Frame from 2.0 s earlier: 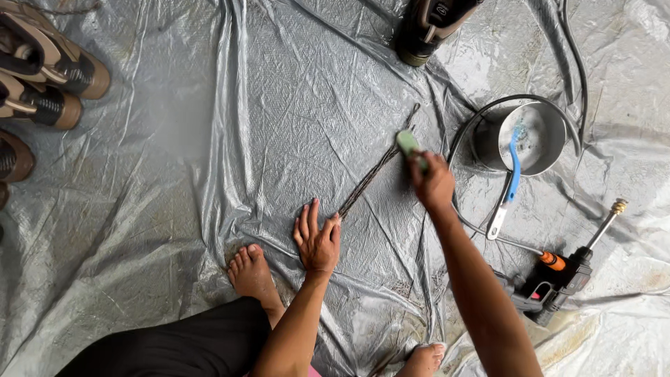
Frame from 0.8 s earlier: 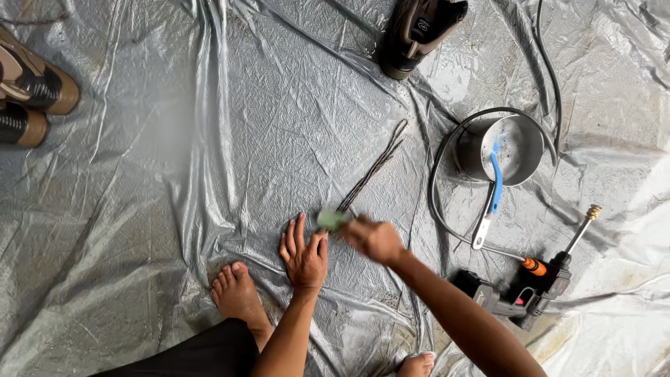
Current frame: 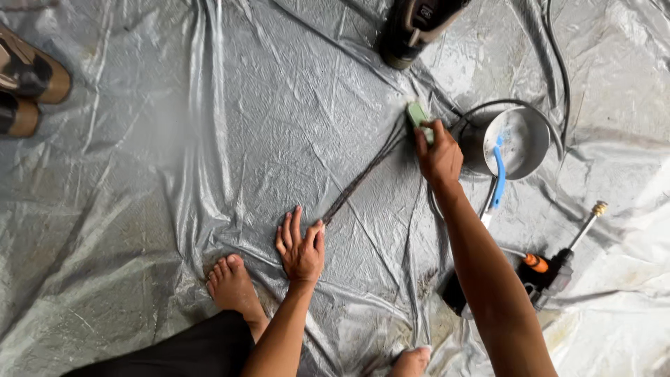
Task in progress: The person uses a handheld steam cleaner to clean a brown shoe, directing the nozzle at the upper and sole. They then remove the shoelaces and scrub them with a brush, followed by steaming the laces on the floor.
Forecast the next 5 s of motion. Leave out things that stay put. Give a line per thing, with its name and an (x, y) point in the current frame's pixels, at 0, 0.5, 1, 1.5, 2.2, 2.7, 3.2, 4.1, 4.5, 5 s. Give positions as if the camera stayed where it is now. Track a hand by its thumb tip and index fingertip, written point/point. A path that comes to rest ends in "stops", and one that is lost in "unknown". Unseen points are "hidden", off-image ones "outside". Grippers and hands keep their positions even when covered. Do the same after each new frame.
green scrub brush: (422, 123) (426, 122) (420, 120) (410, 117) (350, 197) (360, 178) (390, 145) (441, 142) (441, 142) (443, 130)
brown shoelace: (366, 171) (365, 171) (362, 169) (366, 161) (370, 160) (371, 161) (363, 165) (355, 194) (370, 176) (367, 168)
left hand: (321, 229)/(319, 225) (323, 228)/(320, 225) (322, 227)/(320, 225) (323, 227)/(320, 225) (322, 231)/(319, 229) (321, 231)/(320, 228) (322, 230)/(320, 227) (319, 218)/(315, 218) (370, 132)/(358, 111) (363, 207)/(358, 201)
right hand: (412, 134)/(419, 129) (416, 133)/(423, 128) (409, 137)/(422, 129) (421, 126)/(432, 121) (359, 205)/(364, 200) (412, 136)/(420, 129) (407, 144)/(415, 139) (387, 210)/(389, 209) (371, 216)/(374, 205) (426, 164)/(447, 141)

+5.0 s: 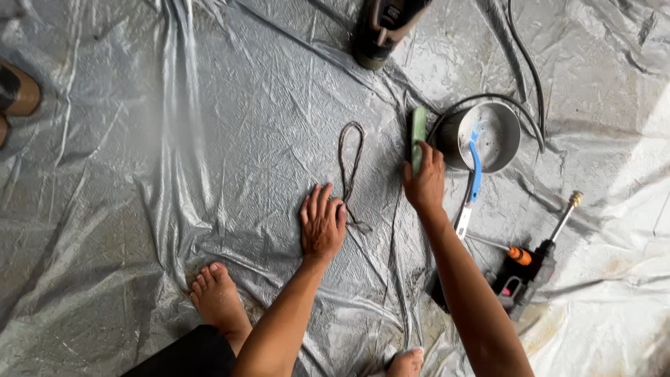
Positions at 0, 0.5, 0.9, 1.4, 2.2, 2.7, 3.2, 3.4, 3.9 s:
green scrub brush: (419, 140) (341, 198) (352, 184) (358, 197) (353, 189) (353, 202) (362, 196) (409, 139) (402, 140)
brown shoelace: (349, 180) (353, 178) (360, 167) (361, 178) (366, 172) (365, 178) (369, 176) (367, 181) (364, 183)
right hand: (406, 174)/(424, 151) (352, 211)/(352, 197) (365, 196)/(363, 182) (369, 200)/(374, 190) (364, 200)/(368, 188) (367, 207)/(374, 194) (368, 207)/(375, 195) (402, 158)/(413, 148) (399, 162)/(410, 155)

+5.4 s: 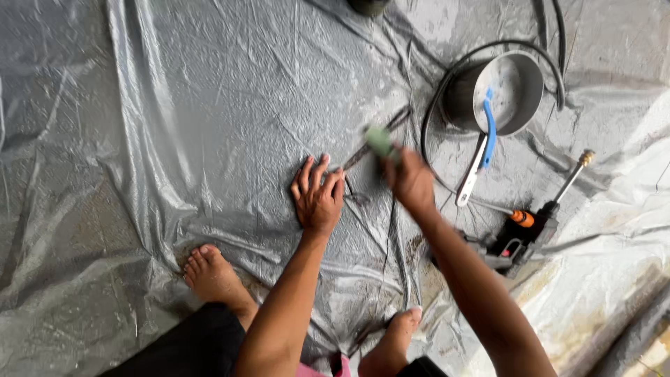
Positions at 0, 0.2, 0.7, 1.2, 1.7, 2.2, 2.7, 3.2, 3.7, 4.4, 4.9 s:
green scrub brush: (383, 146) (405, 113) (356, 161) (495, 91) (505, 95) stops
brown shoelace: (358, 155) (361, 141) (374, 134) (362, 156) (379, 152) (364, 150) (305, 166) (301, 167) (298, 166) (275, 157) (279, 138)
black cordless spray gun: (529, 234) (529, 234) (529, 234) (529, 234) (529, 234) (537, 241) outside (424, 268) (421, 272) (425, 254) (452, 234)
left hand: (345, 174)/(341, 174) (345, 171)/(342, 171) (344, 171)/(341, 172) (340, 180)/(339, 181) (363, 177)/(354, 153) (351, 166)/(346, 155) (285, 162)/(281, 145) (287, 179)/(287, 164) (282, 171)/(283, 177) (288, 175)/(284, 173) (327, 191)/(292, 159)
right hand: (387, 156)/(403, 142) (397, 142)/(409, 134) (368, 172)/(377, 161) (500, 100)/(518, 96) (534, 271)/(534, 284) (533, 253)/(530, 255) outside (478, 374)/(472, 365) outside/(460, 367) (464, 356)/(461, 343) (471, 327)/(481, 323)

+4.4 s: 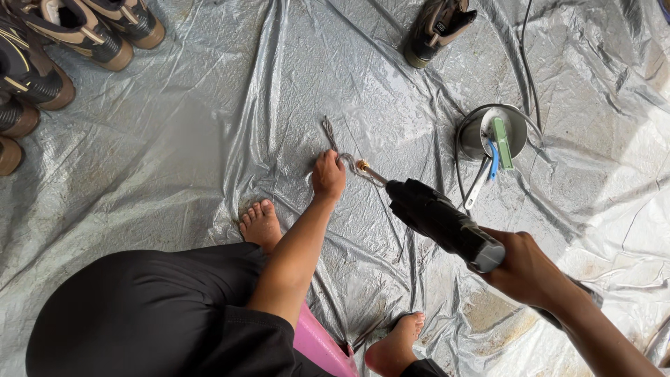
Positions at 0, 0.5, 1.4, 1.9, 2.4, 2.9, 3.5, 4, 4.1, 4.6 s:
brown shoelace: (336, 149) (345, 134) (353, 130) stops
black cordless spray gun: (445, 223) (464, 216) (464, 224) (448, 199) (428, 167) (462, 230) (435, 196) (409, 168) (409, 160) (443, 233)
left hand: (342, 164)/(340, 162) (368, 182)/(350, 149) (382, 190)/(363, 158) (386, 199)/(367, 165) (383, 202)/(365, 169) (391, 190)/(369, 159) (388, 192)/(369, 160) (387, 194)/(367, 160) (387, 193)/(367, 161) (396, 198)/(370, 160)
right hand: (477, 272)/(475, 265) (480, 265)/(488, 265) (473, 273)/(476, 273) (454, 247)/(454, 245) (431, 214)/(433, 217) (466, 276)/(469, 279) (434, 244)/(436, 240) (404, 214)/(407, 225) (403, 206)/(407, 216) (439, 280)/(445, 286)

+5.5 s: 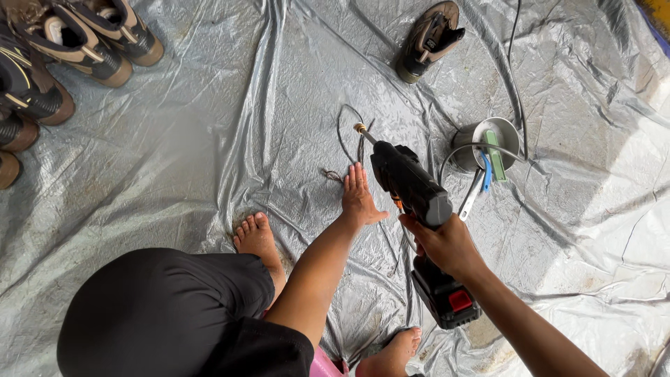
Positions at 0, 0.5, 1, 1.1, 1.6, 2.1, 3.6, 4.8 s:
brown shoelace: (349, 147) (353, 147) (352, 147) (348, 146) (342, 145) (343, 128) (375, 150) (359, 101)
black cordless spray gun: (410, 185) (458, 222) (458, 224) (453, 217) (446, 199) (457, 236) (455, 233) (467, 254)
left hand: (390, 222)/(364, 176) (392, 217)/(365, 175) (394, 216)/(364, 173) (394, 215)/(365, 173) (389, 204)/(364, 170) (374, 158)/(346, 131) (377, 176)/(368, 182) (385, 171)/(365, 137)
right hand: (399, 228)/(413, 256) (459, 267)/(477, 293) (453, 267)/(458, 280) (449, 260)/(453, 270) (444, 243)/(447, 251) (459, 277)/(460, 279) (447, 272)/(445, 277) (463, 302)/(465, 304)

